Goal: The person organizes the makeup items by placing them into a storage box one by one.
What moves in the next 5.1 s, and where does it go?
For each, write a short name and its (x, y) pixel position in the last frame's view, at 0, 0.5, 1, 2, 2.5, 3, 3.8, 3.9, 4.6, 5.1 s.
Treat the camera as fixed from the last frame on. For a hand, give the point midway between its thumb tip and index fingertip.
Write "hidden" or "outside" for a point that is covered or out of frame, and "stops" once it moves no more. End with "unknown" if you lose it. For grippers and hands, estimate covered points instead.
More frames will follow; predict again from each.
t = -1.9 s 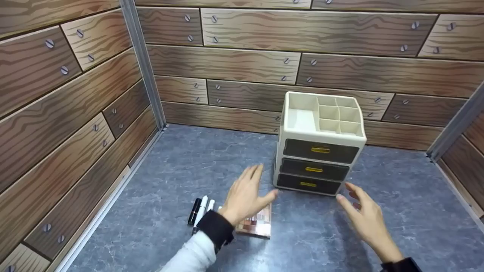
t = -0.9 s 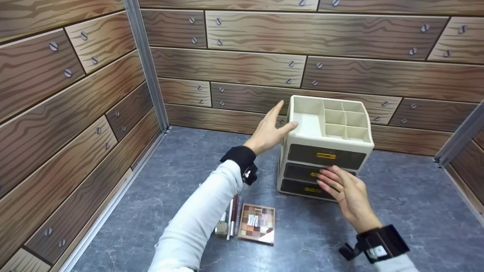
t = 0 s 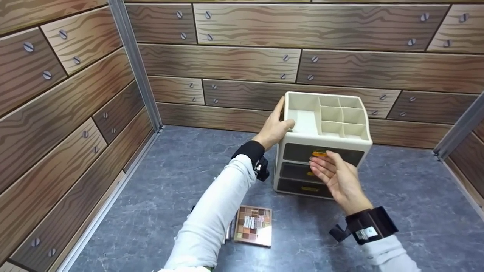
translucent dark drawer with gold handle: (323, 155) (324, 157) (325, 162) (326, 171) (326, 175) stops
left hand: (292, 114) (292, 114) (293, 115) (293, 115) (293, 114) (294, 115) (275, 121) (270, 126) (242, 162) (215, 189)
right hand: (328, 157) (330, 163) (333, 170) (333, 185) (332, 193) stops

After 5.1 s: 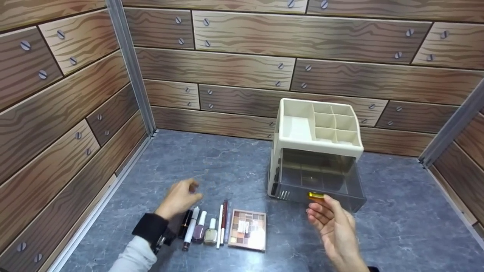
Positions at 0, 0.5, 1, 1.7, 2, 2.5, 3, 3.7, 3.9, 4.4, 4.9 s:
black lipstick tube: (185, 224) (182, 226) (182, 224) (195, 208) (207, 195) (236, 171) (257, 164) (292, 166) (300, 166) (315, 173) (322, 178)
left hand: (209, 193) (199, 213) (195, 216) (206, 200) (219, 187) (246, 163) (266, 156) (298, 158) (306, 158) (320, 164) (325, 172)

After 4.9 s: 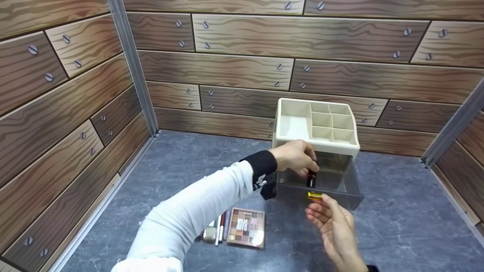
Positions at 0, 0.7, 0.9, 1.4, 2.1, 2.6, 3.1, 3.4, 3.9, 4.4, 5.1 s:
black lipstick tube: (312, 173) (345, 185) stops
white makeup tube with dark end: (188, 229) (188, 229) (188, 229) (188, 229) (188, 229) (188, 229) (188, 229) (193, 229) (192, 228) (191, 223) (203, 204)
left hand: (321, 170) (324, 178) (325, 175) (318, 166) (255, 170) (217, 189) (207, 205) (204, 215) (202, 219) (202, 213) (212, 195)

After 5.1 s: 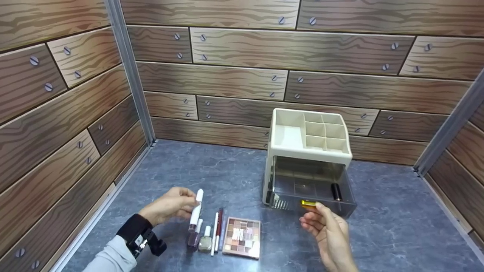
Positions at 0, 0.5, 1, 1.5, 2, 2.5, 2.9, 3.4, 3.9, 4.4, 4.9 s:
white makeup tube with dark end: (196, 210) (210, 197) (227, 186) (249, 180) (273, 178) (289, 174) (298, 173) (304, 178) (314, 182) (316, 186) (326, 187)
left hand: (207, 204) (220, 193) (238, 179) (260, 173) (281, 170) (297, 171) (305, 171) (312, 176) (320, 180) (322, 183) (324, 179)

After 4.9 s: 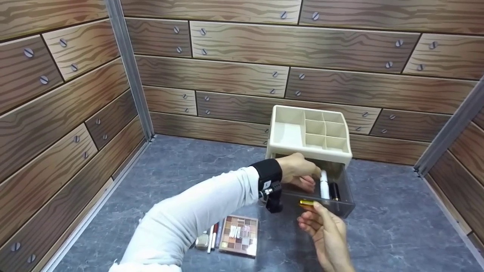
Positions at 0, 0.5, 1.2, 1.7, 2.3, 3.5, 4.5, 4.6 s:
purple nail polish bottle: (190, 236) (190, 236) (190, 236) (190, 236) (190, 236) (191, 234) (193, 223) (194, 221)
left hand: (323, 178) (322, 169) (278, 169) (245, 182) (213, 205) (203, 230) (204, 219) (206, 216)

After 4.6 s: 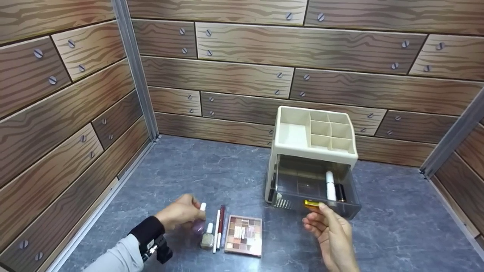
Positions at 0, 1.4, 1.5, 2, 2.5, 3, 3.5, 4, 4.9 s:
purple nail polish bottle: (200, 221) (215, 206) (218, 204) (234, 192) (248, 185) (268, 182) (278, 181) (285, 177) (302, 176)
left hand: (210, 216) (228, 199) (231, 197) (247, 187) (260, 180) (280, 176) (288, 175) (294, 173) (309, 172)

